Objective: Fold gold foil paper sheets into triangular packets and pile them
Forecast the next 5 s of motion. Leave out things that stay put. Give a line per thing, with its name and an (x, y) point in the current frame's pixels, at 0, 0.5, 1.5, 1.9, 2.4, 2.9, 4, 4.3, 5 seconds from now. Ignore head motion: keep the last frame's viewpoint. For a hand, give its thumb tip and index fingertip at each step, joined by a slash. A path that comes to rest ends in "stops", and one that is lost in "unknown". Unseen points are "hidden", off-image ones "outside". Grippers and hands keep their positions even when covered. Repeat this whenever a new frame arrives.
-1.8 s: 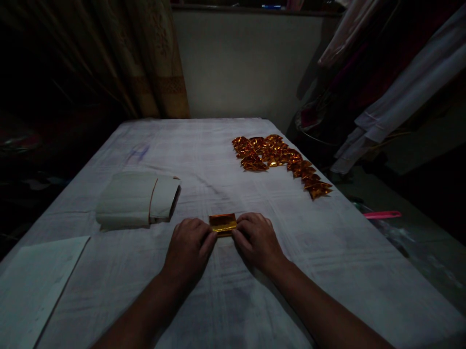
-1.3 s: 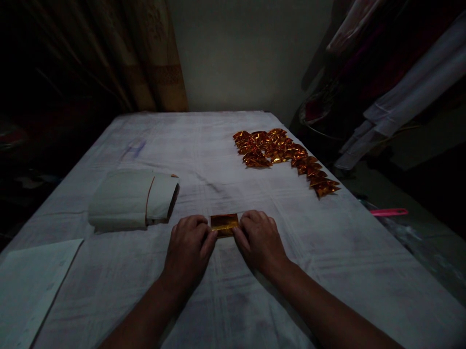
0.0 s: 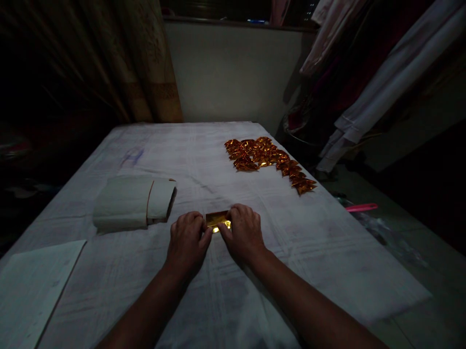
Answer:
left hand: (209, 229)/(206, 233) (221, 237)/(227, 229) (209, 229)/(206, 231) (208, 228)/(207, 222) (207, 228)/(207, 222) (210, 227)/(205, 229) (210, 231)/(210, 215) (218, 239)/(224, 234) (206, 240)/(214, 229)
right hand: (221, 222)/(226, 218) (232, 221)/(233, 220) (233, 222)/(228, 212) (232, 223)/(228, 213) (232, 223)/(228, 214) (234, 218)/(229, 208) (223, 234)/(219, 230) (220, 230)/(218, 228) (218, 235)/(216, 233)

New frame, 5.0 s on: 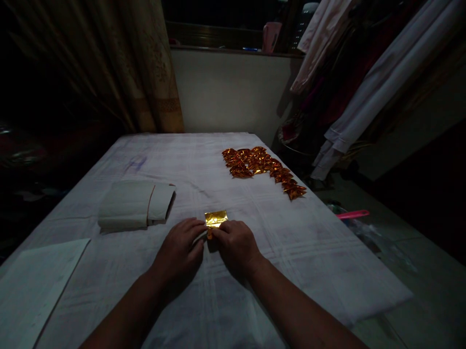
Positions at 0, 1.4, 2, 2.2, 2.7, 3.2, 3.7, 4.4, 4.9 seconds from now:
left hand: (201, 240)/(209, 230) (214, 240)/(218, 237) (209, 247)/(216, 238) (204, 248)/(212, 239) (209, 238)/(209, 240) (205, 237)/(209, 235) (200, 229)/(199, 230) (219, 255)/(220, 234) (214, 249)/(218, 235)
right hand: (213, 236)/(211, 234) (225, 228)/(229, 229) (229, 229)/(228, 223) (230, 229)/(228, 223) (228, 231)/(225, 221) (226, 237)/(224, 231) (222, 230)/(221, 232) (227, 234)/(225, 214) (228, 241)/(224, 235)

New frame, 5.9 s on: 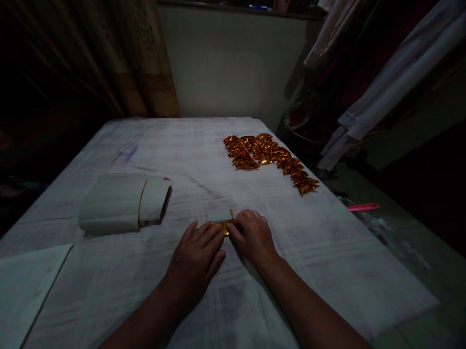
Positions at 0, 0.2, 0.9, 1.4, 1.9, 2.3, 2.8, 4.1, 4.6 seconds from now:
left hand: (219, 248)/(226, 233) (218, 249)/(226, 233) (215, 248)/(222, 227) (220, 248)/(222, 228) (220, 248)/(225, 230) (221, 249)/(227, 231) (219, 250)/(223, 234) (213, 255)/(217, 235) (212, 240)/(221, 228)
right hand: (231, 225)/(233, 229) (230, 225)/(230, 226) (231, 221)/(234, 226) (231, 222)/(234, 226) (227, 226)/(230, 223) (243, 225)/(238, 223) (226, 242)/(226, 219) (223, 249)/(222, 223) (228, 242)/(224, 218)

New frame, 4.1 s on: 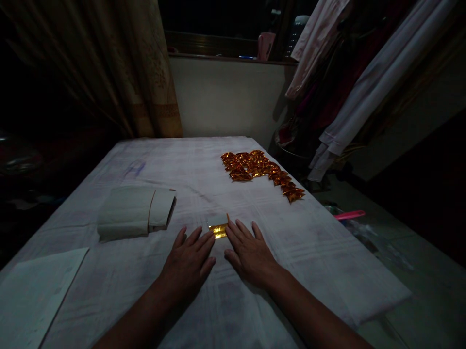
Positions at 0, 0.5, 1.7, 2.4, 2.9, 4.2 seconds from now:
left hand: (213, 256)/(217, 239) (212, 243)/(220, 232) (212, 233)/(213, 235) (213, 229)/(210, 234) (212, 229)/(208, 233) (220, 231)/(218, 233)
right hand: (222, 251)/(220, 228) (226, 245)/(223, 224) (223, 232)/(223, 235) (223, 228)/(225, 231) (223, 227)/(225, 229) (237, 229)/(226, 224)

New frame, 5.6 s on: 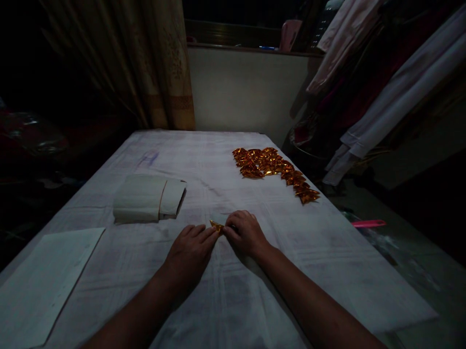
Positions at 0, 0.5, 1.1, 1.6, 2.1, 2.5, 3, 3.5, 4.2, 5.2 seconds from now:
left hand: (209, 244)/(223, 233) (209, 245)/(223, 232) (210, 248)/(222, 236) (211, 245)/(223, 236) (215, 235)/(223, 230) (218, 231)/(221, 227) (214, 235)/(218, 235) (213, 235)/(214, 235) (212, 234)/(212, 235) (211, 231)/(212, 232)
right hand: (224, 228)/(226, 231) (225, 226)/(228, 231) (232, 225)/(227, 227) (231, 224)/(228, 226) (225, 236)/(220, 230) (223, 235)/(220, 229) (224, 240)/(221, 230) (221, 236)/(224, 231) (224, 234)/(224, 229) (226, 230)/(226, 229)

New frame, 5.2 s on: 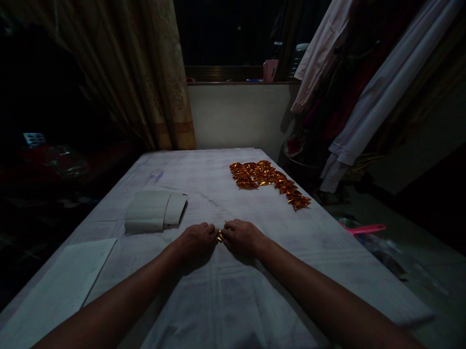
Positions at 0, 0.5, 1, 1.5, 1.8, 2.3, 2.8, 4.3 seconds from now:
gold foil paper sheet: (220, 235) (221, 237) (221, 234) (220, 234) (219, 237) (223, 235) (222, 235) (223, 247)
left hand: (210, 239)/(212, 240) (215, 239)/(215, 240) (216, 236)/(212, 243) (215, 235)/(214, 237) (214, 237)/(217, 235) (215, 237)/(220, 231) (216, 236)/(220, 231) (221, 247)/(221, 237)
right hand: (224, 238)/(225, 237) (225, 236)/(227, 237) (227, 232)/(226, 234) (226, 231)/(226, 231) (220, 242)/(216, 231) (228, 247)/(228, 228) (225, 248)/(222, 230) (236, 243)/(226, 240)

